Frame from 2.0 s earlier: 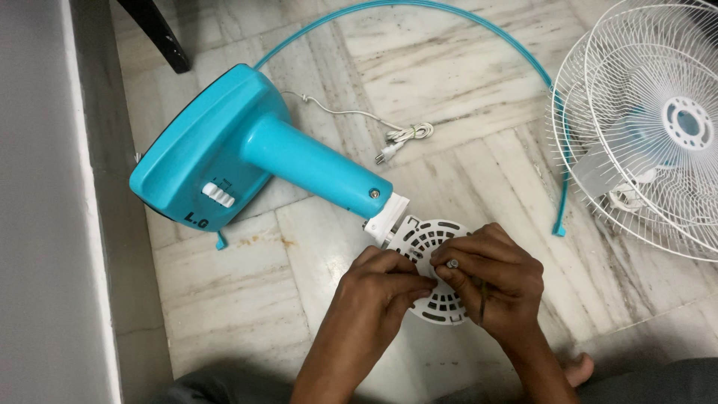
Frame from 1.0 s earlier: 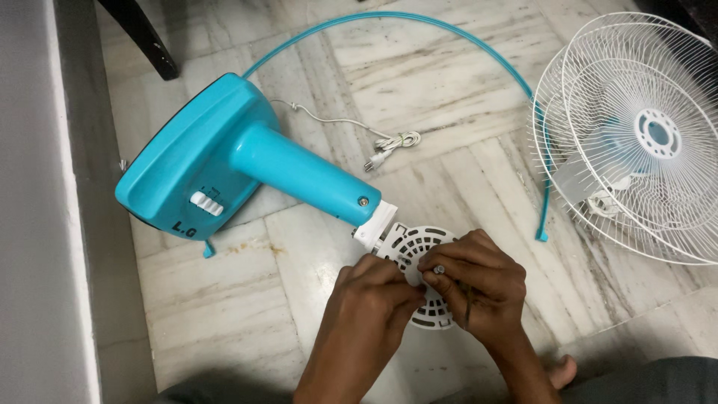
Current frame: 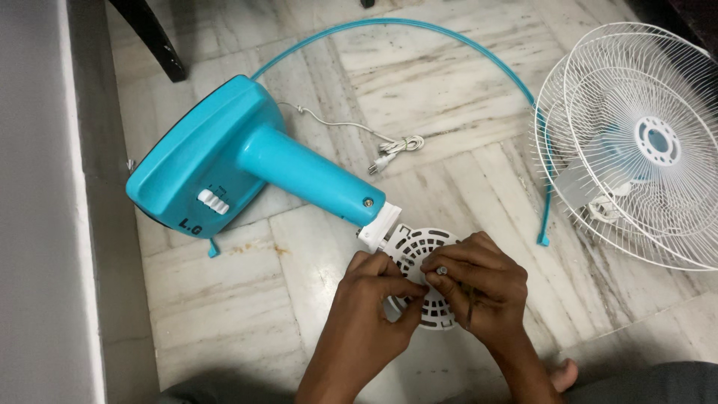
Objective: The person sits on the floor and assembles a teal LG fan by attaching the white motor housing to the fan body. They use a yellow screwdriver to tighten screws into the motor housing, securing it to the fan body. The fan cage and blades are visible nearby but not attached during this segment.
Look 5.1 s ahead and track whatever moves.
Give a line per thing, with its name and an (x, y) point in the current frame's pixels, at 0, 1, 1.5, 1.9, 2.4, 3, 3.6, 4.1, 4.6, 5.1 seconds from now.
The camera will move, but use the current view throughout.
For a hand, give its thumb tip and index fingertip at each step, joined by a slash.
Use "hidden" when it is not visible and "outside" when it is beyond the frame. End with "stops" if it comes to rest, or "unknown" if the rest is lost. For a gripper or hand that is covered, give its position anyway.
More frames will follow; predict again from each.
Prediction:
left hand: (419, 307)/(425, 293) (420, 302)/(424, 288) (421, 302)/(425, 287) (422, 308)/(417, 295) (423, 304)/(415, 287) (423, 307)/(417, 289) (423, 301)/(414, 281) (420, 306)/(417, 292) stops

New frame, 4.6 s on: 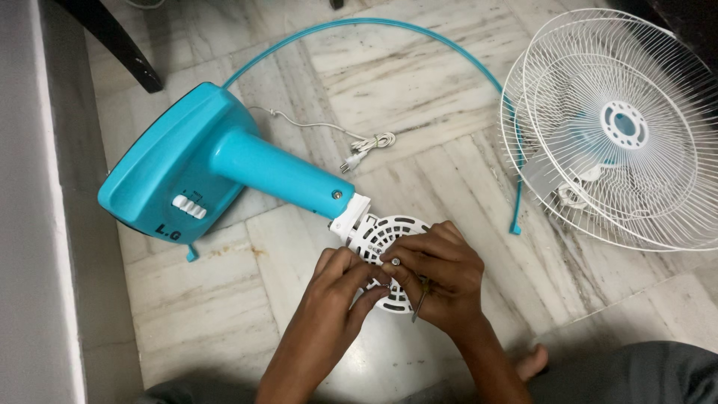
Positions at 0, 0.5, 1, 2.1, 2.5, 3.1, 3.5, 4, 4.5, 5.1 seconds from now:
yellow screwdriver: (424, 293) (423, 294) (430, 290) (430, 288) (429, 288) (434, 285) (432, 285) (433, 282) (434, 280) hidden
left hand: (387, 295)/(386, 278) (382, 293)/(385, 282) (383, 293)/(387, 285) (387, 288)/(390, 278) (383, 286)/(388, 276) (383, 288)/(382, 282) (386, 283)/(387, 277) (385, 287)/(382, 287) (377, 284)/(381, 266) (388, 257)/(412, 233)
right hand: (383, 264)/(389, 258) (384, 265)/(390, 257) (389, 261)/(393, 253) (387, 258)/(391, 250) (387, 256)/(392, 250) (392, 255)/(396, 246) (390, 253)/(394, 244) (391, 252)/(395, 244) (391, 252)/(395, 244) (396, 273)/(404, 229)

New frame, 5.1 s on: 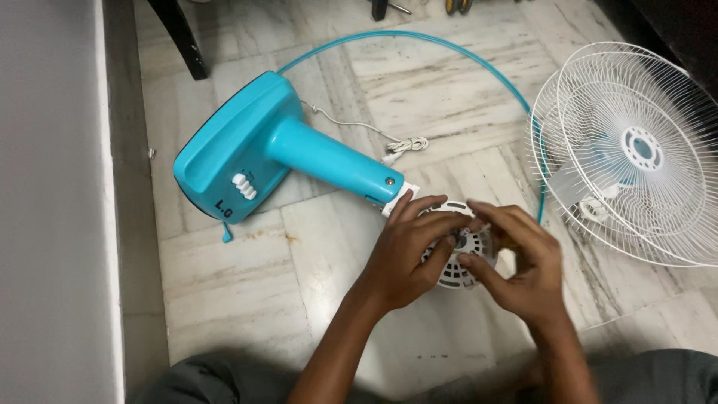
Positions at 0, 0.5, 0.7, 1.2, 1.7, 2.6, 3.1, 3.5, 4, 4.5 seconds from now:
left hand: (449, 242)/(471, 224) (463, 246)/(470, 242) (462, 245)/(470, 240) (462, 246)/(469, 246) (464, 241)/(468, 238) (462, 237)/(467, 237) (460, 237)/(464, 238) (460, 247)/(465, 238) (422, 273)/(426, 226) (434, 263)/(390, 236)
right hand: (458, 255)/(468, 217) (462, 276)/(460, 257) (454, 276)/(456, 257) (455, 276)/(461, 260) (457, 278)/(454, 258) (457, 274)/(455, 256) (460, 273)/(455, 256) (455, 276)/(454, 265) stops

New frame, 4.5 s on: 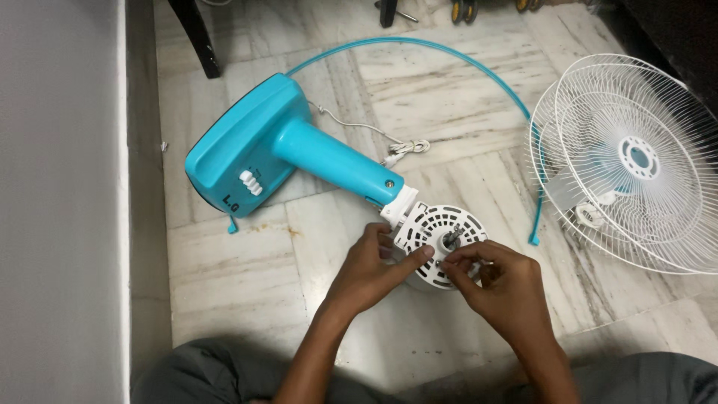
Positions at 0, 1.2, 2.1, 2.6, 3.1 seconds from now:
teal fan body: (289, 141) (291, 142) (289, 147) (274, 149) (274, 149)
left hand: (430, 254)/(389, 229) (362, 171)/(354, 163) (365, 176)/(355, 166) (379, 207)/(325, 177) (467, 309)/(454, 235)
right hand: (451, 270)/(451, 258) (447, 266)/(445, 251) (452, 268)/(455, 253) (480, 279)/(484, 261) (503, 300)/(488, 272)

